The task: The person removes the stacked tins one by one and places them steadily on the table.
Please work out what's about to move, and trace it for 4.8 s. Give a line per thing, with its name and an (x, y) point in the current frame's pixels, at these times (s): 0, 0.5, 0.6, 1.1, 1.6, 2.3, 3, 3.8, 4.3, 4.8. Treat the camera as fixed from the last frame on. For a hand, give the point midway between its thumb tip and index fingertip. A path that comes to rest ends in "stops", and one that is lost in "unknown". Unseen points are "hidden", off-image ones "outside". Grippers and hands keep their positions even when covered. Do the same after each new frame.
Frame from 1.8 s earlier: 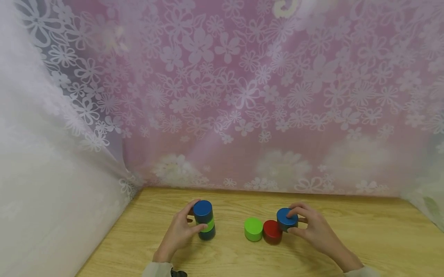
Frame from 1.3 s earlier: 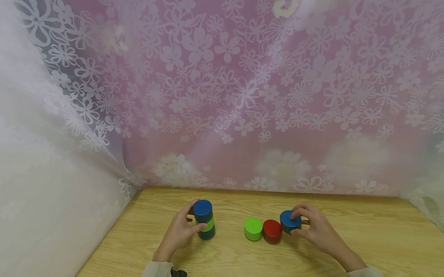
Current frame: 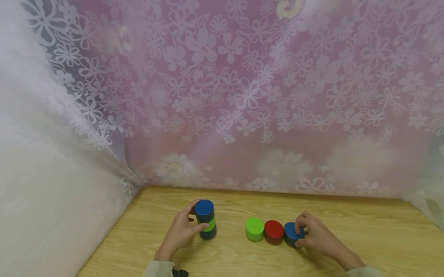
left hand: (211, 211) (211, 211) (211, 211) (211, 215) (213, 222) stops
right hand: (301, 239) (291, 227) (287, 222) (270, 207) (254, 201) (231, 206) (216, 207) (207, 212) (209, 212) (215, 211)

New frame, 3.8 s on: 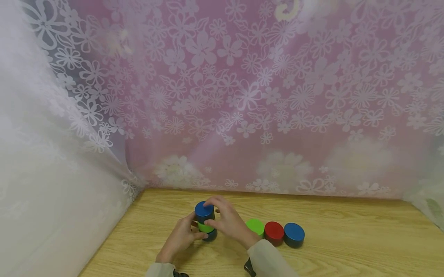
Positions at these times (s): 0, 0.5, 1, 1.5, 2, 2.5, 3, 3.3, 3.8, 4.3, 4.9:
blue round tin: (204, 212) (207, 210) (212, 209) (219, 208) (230, 208) (240, 207) (251, 205) (264, 204) (273, 204) (282, 205) (293, 209)
right hand: (208, 214) (210, 213) (216, 212) (222, 210) (233, 211) (243, 210) (255, 209) (267, 208) (275, 208) (285, 210) (294, 214)

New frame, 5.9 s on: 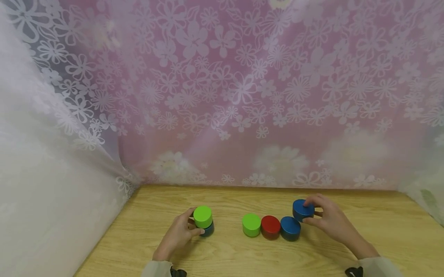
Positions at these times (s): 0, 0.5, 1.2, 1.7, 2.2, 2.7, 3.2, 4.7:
blue round tin: (303, 210) (308, 217) (309, 226) stops
right hand: (306, 214) (312, 220) (317, 229) (308, 214) (273, 200) (241, 204) (219, 211) (206, 215)

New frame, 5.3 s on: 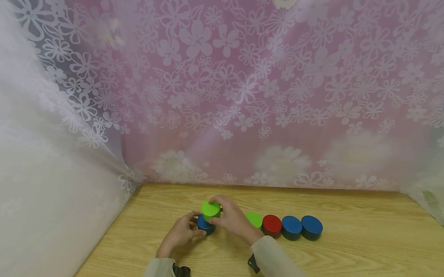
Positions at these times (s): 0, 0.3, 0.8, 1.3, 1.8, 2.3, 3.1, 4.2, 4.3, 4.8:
green round tin: (211, 211) (214, 210) (220, 207) (227, 205) (235, 203) (244, 200) (265, 195) (288, 199) (290, 200) (298, 201)
right hand: (213, 211) (216, 210) (222, 209) (229, 206) (236, 203) (245, 201) (266, 195) (289, 199) (290, 200) (298, 202)

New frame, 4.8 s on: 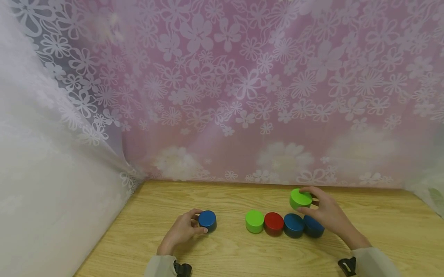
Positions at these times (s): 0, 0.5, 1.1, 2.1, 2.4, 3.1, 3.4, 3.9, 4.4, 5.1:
green round tin: (300, 199) (310, 200) (319, 204) (333, 212) (335, 215) (335, 224) (335, 226) stops
blue round tin: (207, 221) (207, 221) (207, 221) (207, 221) (207, 221) (207, 221) (207, 221) (208, 221) (209, 220) (232, 219)
left hand: (211, 220) (211, 220) (211, 220) (211, 220) (211, 220) (211, 221) (211, 220) (211, 221) (212, 220) (235, 219)
right hand: (301, 200) (310, 200) (319, 205) (334, 210) (336, 213) (335, 221) (335, 223) (335, 217) (334, 207) (331, 203)

